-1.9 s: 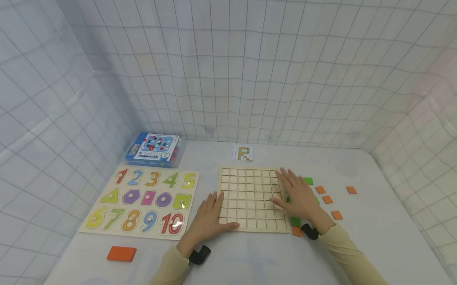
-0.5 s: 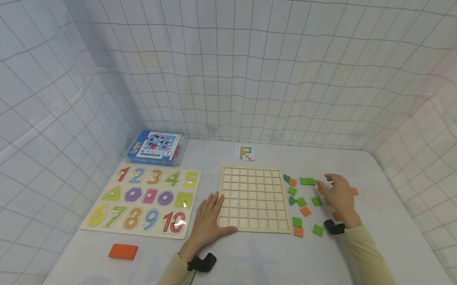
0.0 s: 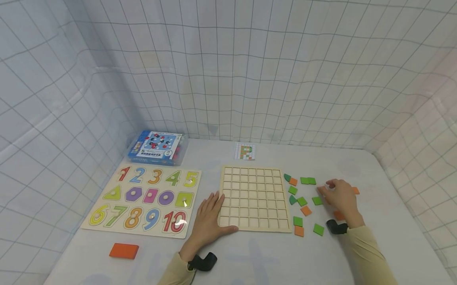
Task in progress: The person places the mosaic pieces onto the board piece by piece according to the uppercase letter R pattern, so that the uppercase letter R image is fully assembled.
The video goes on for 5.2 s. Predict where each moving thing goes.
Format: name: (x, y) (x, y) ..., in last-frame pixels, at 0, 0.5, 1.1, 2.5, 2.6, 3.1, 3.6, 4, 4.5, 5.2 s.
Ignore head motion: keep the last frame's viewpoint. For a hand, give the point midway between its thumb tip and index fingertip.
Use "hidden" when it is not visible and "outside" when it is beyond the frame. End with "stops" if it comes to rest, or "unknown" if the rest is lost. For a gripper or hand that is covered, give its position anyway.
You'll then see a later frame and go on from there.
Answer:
orange square mosaic tile: (322, 189) (323, 189) (322, 189) (315, 186) (310, 183) (284, 175) (259, 173) (249, 176) (245, 177) (244, 177)
right hand: (316, 187) (316, 190) (317, 191) (307, 186) (303, 184) (276, 176) (252, 174) (240, 177) (236, 177) (236, 176)

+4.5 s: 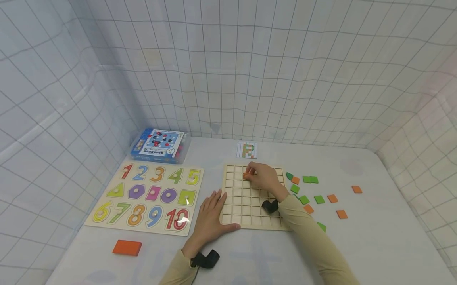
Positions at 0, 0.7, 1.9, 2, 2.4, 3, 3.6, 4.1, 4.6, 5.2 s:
right hand: (238, 175) (238, 175) (245, 170) (249, 168) (268, 163) (295, 164) (303, 171) (304, 177) (306, 180) (307, 182)

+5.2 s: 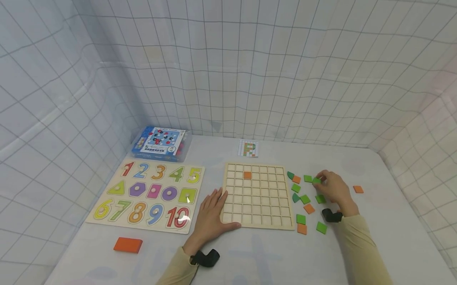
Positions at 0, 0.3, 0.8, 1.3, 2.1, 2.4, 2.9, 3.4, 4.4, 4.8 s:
green square mosaic tile: (316, 180) (316, 182) (309, 179) (284, 173) (253, 178) (249, 180) (247, 182) stops
right hand: (309, 182) (309, 182) (303, 179) (276, 174) (244, 178) (241, 180) (239, 181) (239, 181) (241, 183) (250, 173)

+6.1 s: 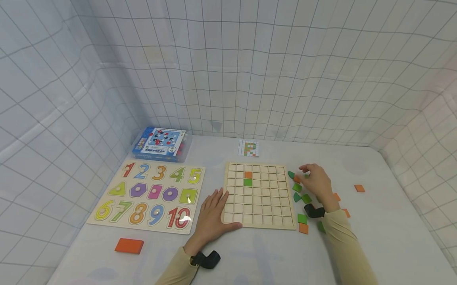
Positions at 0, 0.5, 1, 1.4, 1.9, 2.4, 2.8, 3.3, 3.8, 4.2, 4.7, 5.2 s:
orange square mosaic tile: (297, 179) (298, 179) (297, 179) (298, 178) (297, 175) (273, 175) (257, 183) (249, 188) stops
right hand: (291, 173) (290, 177) (290, 179) (290, 179) (286, 177) (265, 176) (249, 184) (241, 190) stops

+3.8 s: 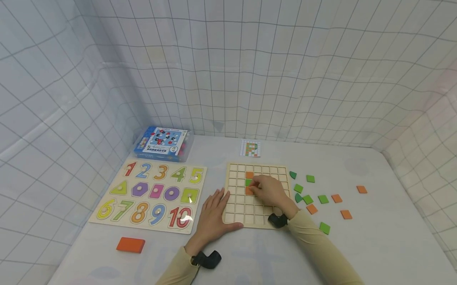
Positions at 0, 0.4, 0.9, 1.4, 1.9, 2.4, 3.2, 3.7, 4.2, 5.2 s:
green square mosaic tile: (310, 178) (310, 178) (310, 178) (310, 178) (310, 178) (310, 178) (310, 178) (310, 179) (310, 182) (281, 184)
right hand: (242, 189) (243, 189) (243, 189) (245, 190) (265, 172) (289, 165) (301, 174) (302, 179) (303, 182) (275, 185)

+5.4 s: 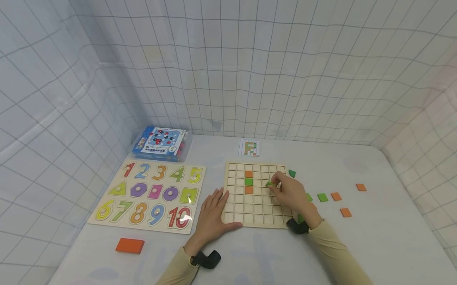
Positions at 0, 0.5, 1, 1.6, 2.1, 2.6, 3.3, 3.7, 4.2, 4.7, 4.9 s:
green square mosaic tile: (270, 184) (251, 194) (249, 197) stops
right hand: (263, 186) (244, 195) (242, 198) (243, 197) (243, 198) (243, 199) (267, 179) (300, 165) (333, 163) (350, 168) (352, 173)

